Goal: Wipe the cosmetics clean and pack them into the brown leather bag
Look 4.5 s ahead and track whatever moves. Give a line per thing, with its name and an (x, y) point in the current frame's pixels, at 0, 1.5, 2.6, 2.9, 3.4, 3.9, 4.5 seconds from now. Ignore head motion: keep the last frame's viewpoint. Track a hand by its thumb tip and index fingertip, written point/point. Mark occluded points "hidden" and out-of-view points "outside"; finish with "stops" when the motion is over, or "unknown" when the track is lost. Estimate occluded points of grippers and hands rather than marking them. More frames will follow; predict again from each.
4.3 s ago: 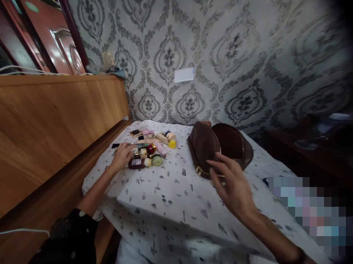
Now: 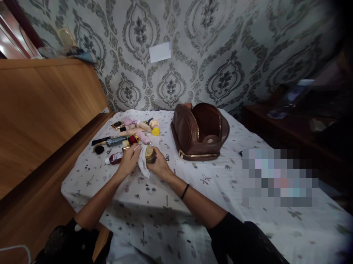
white wipe: (142, 161) (148, 156) (139, 155) (148, 158) (148, 163) (135, 157) (139, 157)
frosted jar with gold lid: (150, 155) (152, 149) (150, 153) (155, 152) (156, 150) (152, 155) (150, 147)
left hand: (140, 146)/(141, 153) (154, 162)/(148, 141) (146, 158)/(146, 146) (148, 164)/(155, 151) (150, 168)/(155, 160) (138, 158)/(144, 148) (143, 158)/(140, 141)
right hand: (142, 163)/(146, 149) (155, 143)/(149, 142) (150, 147)/(151, 152) (154, 144)/(149, 148) (159, 144)/(153, 146) (155, 144)/(151, 149) (155, 143)/(152, 145)

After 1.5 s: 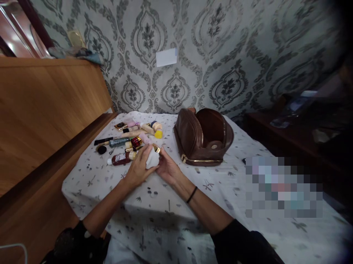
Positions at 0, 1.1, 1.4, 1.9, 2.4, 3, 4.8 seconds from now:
white wipe: (152, 158) (143, 157) (151, 161) (152, 165) (139, 159) (142, 159) (145, 153)
left hand: (157, 165)/(153, 144) (150, 161)/(151, 148) (152, 167)/(159, 154) (153, 171)/(159, 163) (142, 160)/(148, 150) (147, 161)/(145, 143) (146, 144)/(150, 147)
right hand: (159, 146)/(153, 145) (154, 150)/(154, 154) (158, 147)/(152, 151) (163, 147)/(156, 149) (159, 146)/(155, 151) (160, 146)/(156, 148) (153, 153)/(158, 140)

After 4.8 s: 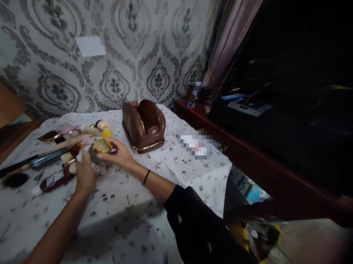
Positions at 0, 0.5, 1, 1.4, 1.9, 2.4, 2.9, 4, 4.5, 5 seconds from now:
white wipe: (88, 158) (90, 160) (87, 162) (96, 157) (98, 155) (110, 154) (98, 150) (104, 160) (91, 160) (119, 147)
frosted jar with gold lid: (100, 150) (103, 147) (101, 152) (107, 148) (108, 148) (114, 157) (107, 159) (110, 162) (104, 152) (141, 99)
left hand: (85, 147)/(95, 149) (83, 147)/(98, 144) (87, 151)/(95, 152) (101, 155)/(99, 144) (103, 154)/(100, 139) (110, 155)/(112, 139) (99, 148)/(102, 146) (99, 164)/(105, 151) (87, 145)/(94, 152) (119, 144)/(122, 138)
right hand: (96, 155)/(102, 139) (99, 153)/(103, 139) (96, 158)/(101, 143) (98, 158)/(104, 143) (102, 157)/(104, 141) (106, 162)/(103, 151) (102, 172)/(103, 152) (102, 171)/(101, 158) (96, 166)/(100, 146) (132, 108)/(141, 95)

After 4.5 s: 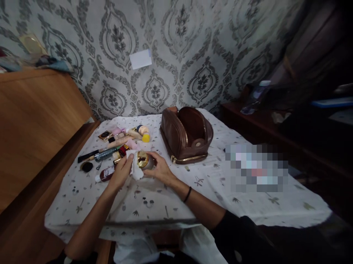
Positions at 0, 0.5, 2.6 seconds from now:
white wipe: (135, 166) (160, 159) (160, 168)
frosted jar with gold lid: (145, 161) (189, 115) hidden
left hand: (134, 154)/(137, 159) (161, 157)/(162, 150) (164, 168)/(166, 164)
right hand: (139, 173)/(142, 154) (179, 124)/(188, 110) unknown

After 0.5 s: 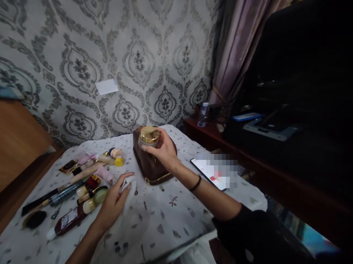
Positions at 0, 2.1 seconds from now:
white wipe: (129, 186) (133, 195)
left hand: (130, 184)/(132, 174) (137, 194)/(139, 188)

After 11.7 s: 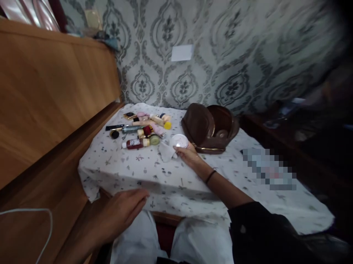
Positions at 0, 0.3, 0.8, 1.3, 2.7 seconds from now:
white wipe: (167, 152) (175, 148) (181, 139) (168, 145) (166, 142)
round pink jar with pale lid: (180, 143) (183, 140) (183, 140) (182, 135) (182, 145)
left hand: (144, 199)/(149, 201) (177, 151)/(179, 137) (181, 139)/(186, 133) (173, 136)/(170, 140) (173, 132)/(172, 135)
right hand: (173, 147)/(177, 137) (178, 144)/(179, 136) (184, 135)/(180, 133) (188, 133)/(184, 131) (179, 154)/(175, 135)

